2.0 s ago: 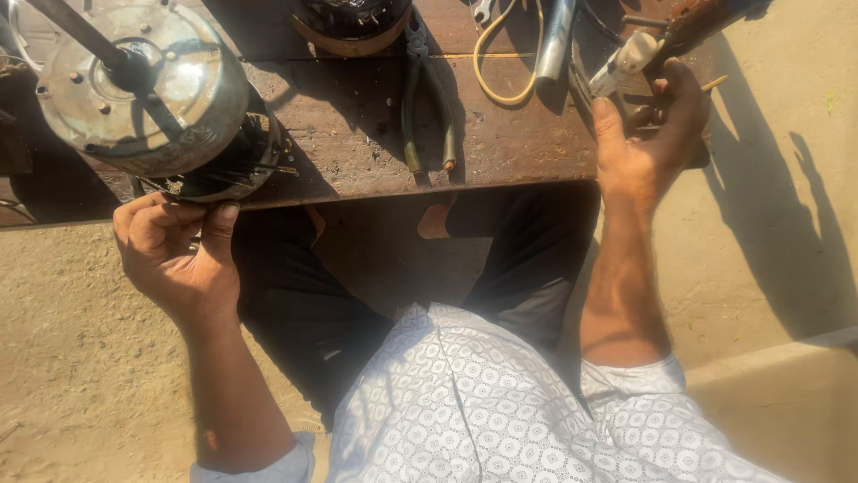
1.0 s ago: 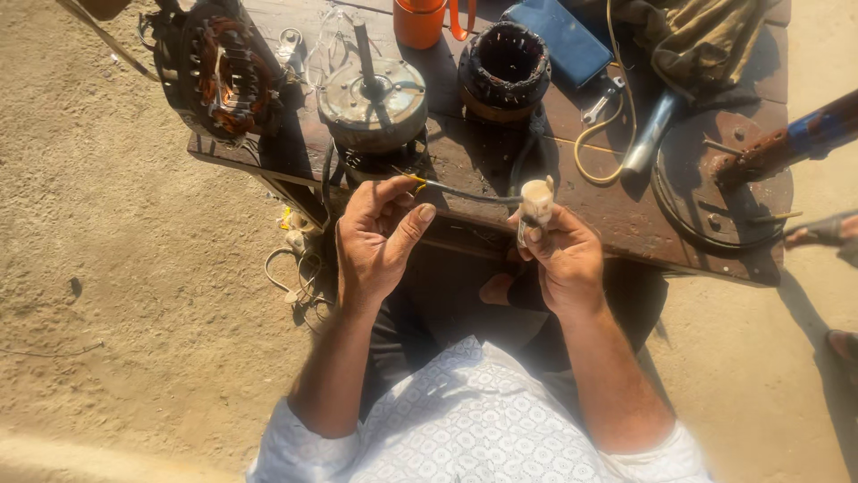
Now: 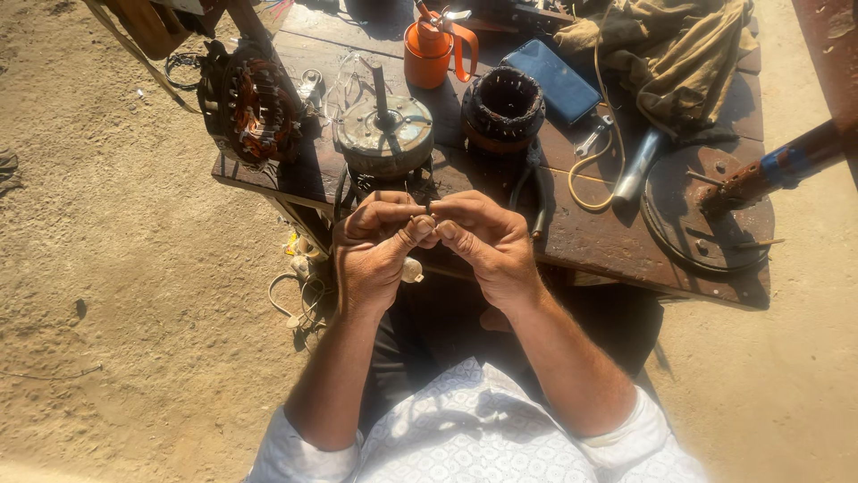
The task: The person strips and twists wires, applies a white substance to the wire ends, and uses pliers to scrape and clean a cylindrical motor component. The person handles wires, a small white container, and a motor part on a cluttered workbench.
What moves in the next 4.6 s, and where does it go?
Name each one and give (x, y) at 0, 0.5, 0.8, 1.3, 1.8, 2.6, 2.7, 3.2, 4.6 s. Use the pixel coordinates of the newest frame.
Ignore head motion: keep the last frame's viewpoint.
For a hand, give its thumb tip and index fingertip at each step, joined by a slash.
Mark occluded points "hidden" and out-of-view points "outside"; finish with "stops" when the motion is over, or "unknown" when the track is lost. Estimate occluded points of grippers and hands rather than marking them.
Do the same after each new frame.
white cylindrical capacitor with wire: (410, 270) (409, 298) (406, 288) hidden hidden hidden hidden (443, 300) (439, 297)
left hand: (422, 224)/(421, 212) (423, 231)/(433, 224) (429, 235)/(440, 232) (443, 261)/(443, 252) (454, 264)/(447, 258) (454, 257)/(442, 213) (457, 254)/(456, 225) (457, 267)/(438, 214) (453, 262)/(438, 218)
right hand: (447, 234)/(437, 211) (455, 225)/(459, 213) (446, 239)/(447, 229) (458, 249)/(454, 243) (470, 261)/(458, 250) (465, 252)/(461, 249) (469, 250)/(461, 247) (463, 264)/(476, 248) (460, 261)/(470, 247)

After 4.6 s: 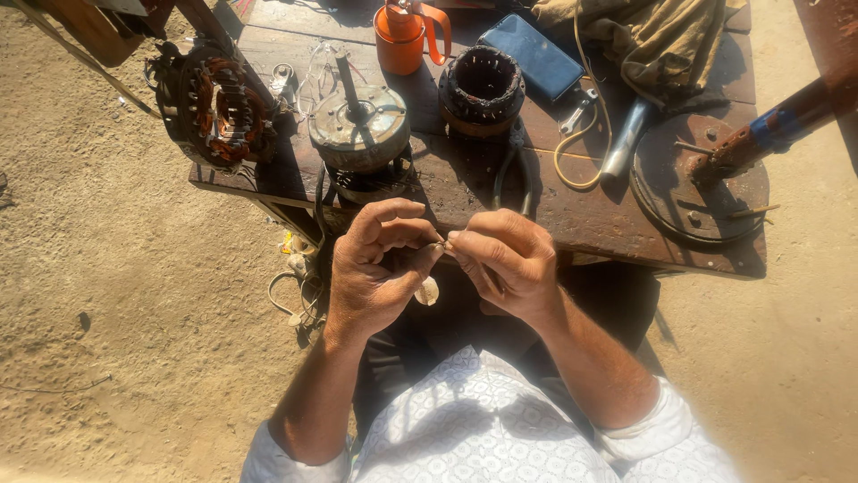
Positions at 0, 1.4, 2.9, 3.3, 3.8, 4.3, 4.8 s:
white cylindrical capacitor with wire: (425, 290) (447, 129) (402, 167) (395, 177) (358, 215) (357, 206) (357, 206)
left hand: (439, 254)/(419, 209) (333, 50)/(337, 27) (371, 50)/(389, 6) (375, 65)/(405, 23) (378, 111)/(375, 27) (392, 243)/(384, 232) (488, 275)/(489, 256)
right hand: (445, 252)/(453, 238) (426, 125)/(432, 94) (387, 172)/(402, 125) (374, 186)/(383, 137) (358, 238)/(385, 160) (632, 373)/(687, 362) outside

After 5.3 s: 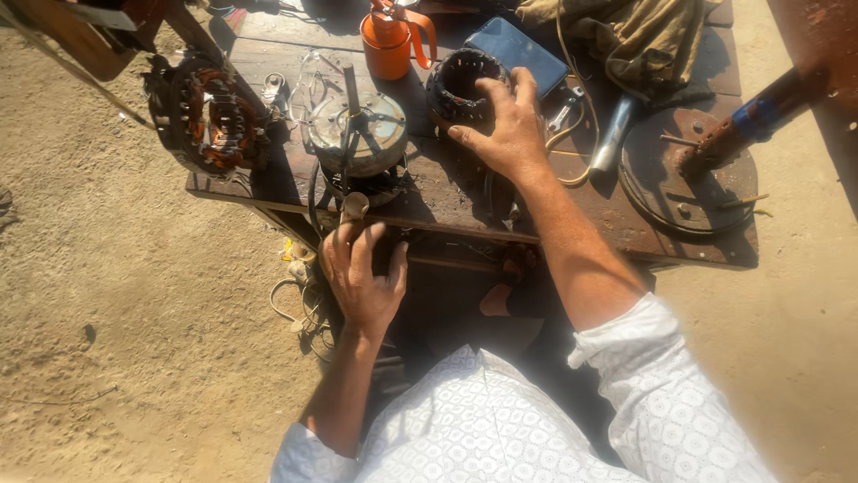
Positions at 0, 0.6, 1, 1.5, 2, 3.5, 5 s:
white cylindrical capacitor with wire: (354, 209) (354, 209) (338, 193) (299, 201) (291, 190) (312, 190) (312, 190)
silver motor with shaft: (358, 133) (358, 133) (350, 128) (310, 133) (306, 123) (334, 122) (334, 122)
black burnt cylindrical stator: (468, 90) (474, 123) (478, 126) (478, 126) (478, 126) (481, 132) (482, 177)
pliers with dark green handles: (499, 195) (499, 195) (499, 195) (499, 195) (499, 195) (564, 186) (592, 224)
left hand: (402, 243)/(378, 228) (409, 195)/(325, 168) (408, 192)/(331, 168) (366, 204)/(284, 169) (351, 192)/(272, 157) (461, 147)/(451, 94) (474, 233)/(451, 161)
right hand: (450, 135)/(481, 84) (454, 168)/(481, 140) (433, 203)/(415, 166) (371, 209)/(361, 184) (367, 210)/(360, 171) (549, 206)/(575, 202) (571, 248)/(614, 201)

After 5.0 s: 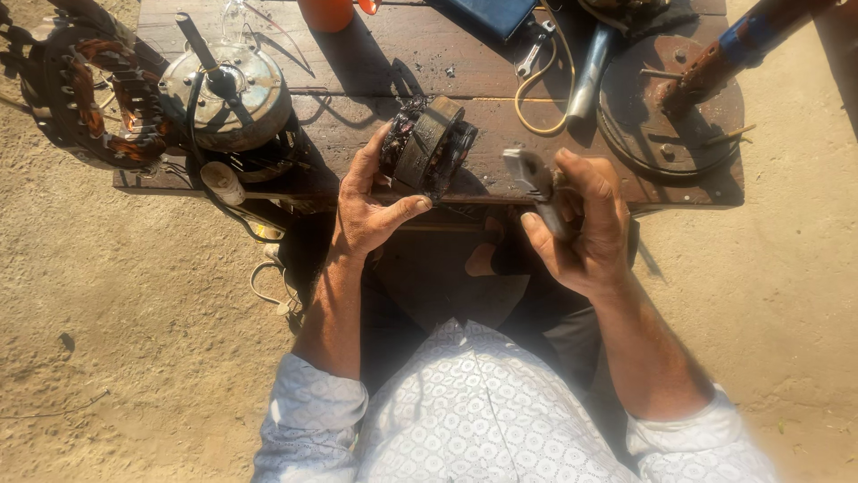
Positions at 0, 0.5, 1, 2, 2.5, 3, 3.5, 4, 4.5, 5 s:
pliers with dark green handles: (540, 188) (605, 204) (508, 172) (514, 159) (508, 175) (501, 173) (532, 174) (641, 173) (746, 178) (541, 179)
left hand: (426, 210)/(390, 131) (426, 209)/(390, 126) (433, 204)/(394, 121) (425, 185)/(415, 164) (424, 152)/(418, 141) (413, 174)/(412, 158) (399, 160)/(401, 138) (416, 185)/(412, 162) (412, 158)/(409, 148) (406, 193)/(402, 163)
right hand: (529, 214)/(566, 157) (549, 184)/(581, 140) (539, 166)/(556, 155) (522, 185)/(548, 161) (546, 180)/(557, 158) (545, 184)/(558, 161) (547, 194)/(570, 162) (563, 184)/(594, 154) (588, 200)/(633, 159) (518, 205)/(559, 179)

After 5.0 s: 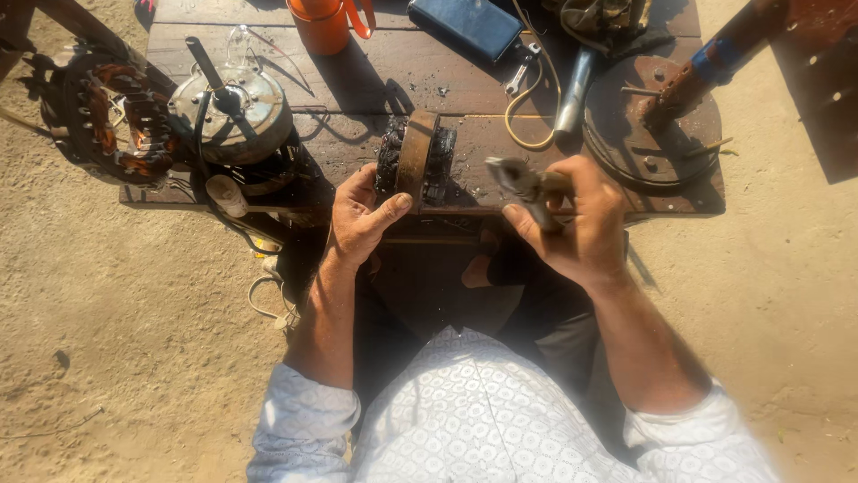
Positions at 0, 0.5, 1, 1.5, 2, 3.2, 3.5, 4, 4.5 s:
black burnt cylindrical stator: (416, 157) (411, 169) (405, 154) (406, 165) (405, 171) (408, 156) (411, 162) (405, 168) (401, 175)
pliers with dark green handles: (530, 186) (550, 200) (604, 167) (650, 172) (597, 198) (489, 178) (662, 205) (678, 207) (585, 225)
left hand: (404, 202)/(400, 175) (398, 176)/(401, 166) (410, 191)/(405, 166) (394, 175)/(399, 163) (400, 192)/(398, 170) (395, 188)/(398, 175) (395, 181)/(401, 174) (376, 150)/(393, 157) (390, 191)/(390, 167)
right hand: (509, 211)/(546, 186) (522, 201)/(555, 181) (537, 192)/(566, 159) (541, 185)/(579, 154) (532, 203)/(564, 176) (545, 180)/(550, 161) (553, 187)/(581, 170) (553, 216)/(594, 181) (510, 204)/(546, 183)

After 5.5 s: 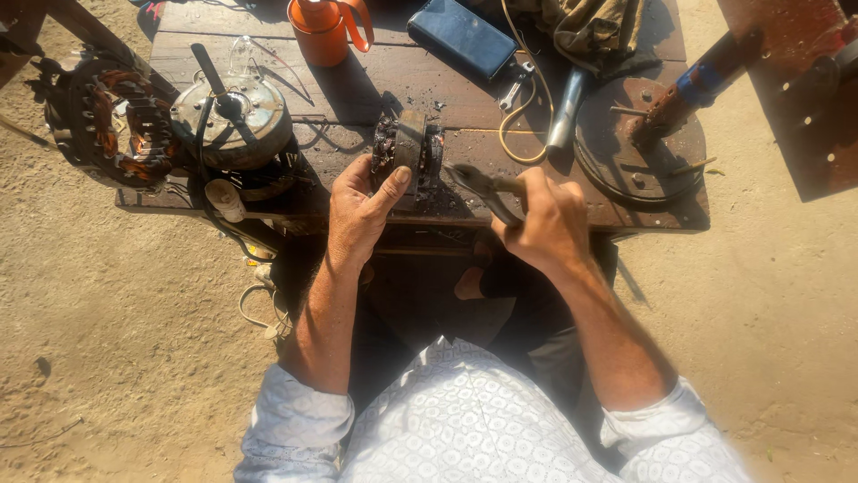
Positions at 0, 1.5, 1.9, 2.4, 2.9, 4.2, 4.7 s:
black burnt cylindrical stator: (408, 153) (403, 139) (416, 157) (413, 158) (408, 161) (427, 155) (418, 182)
pliers with dark green handles: (485, 188) (523, 183) (542, 197) (550, 186) (500, 178) (517, 160) (518, 173)
left hand: (403, 173)/(401, 159) (431, 191)/(407, 173) (386, 172)/(360, 155) (398, 174)/(385, 139) (388, 179)/(387, 150) (421, 120)/(382, 105) (412, 195)/(383, 129)
right hand: (489, 214)/(517, 195) (497, 212)/(528, 196) (502, 232)/(517, 212) (524, 227)/(548, 193) (501, 192)/(521, 164) (508, 192)/(530, 166) (518, 199)/(532, 171)

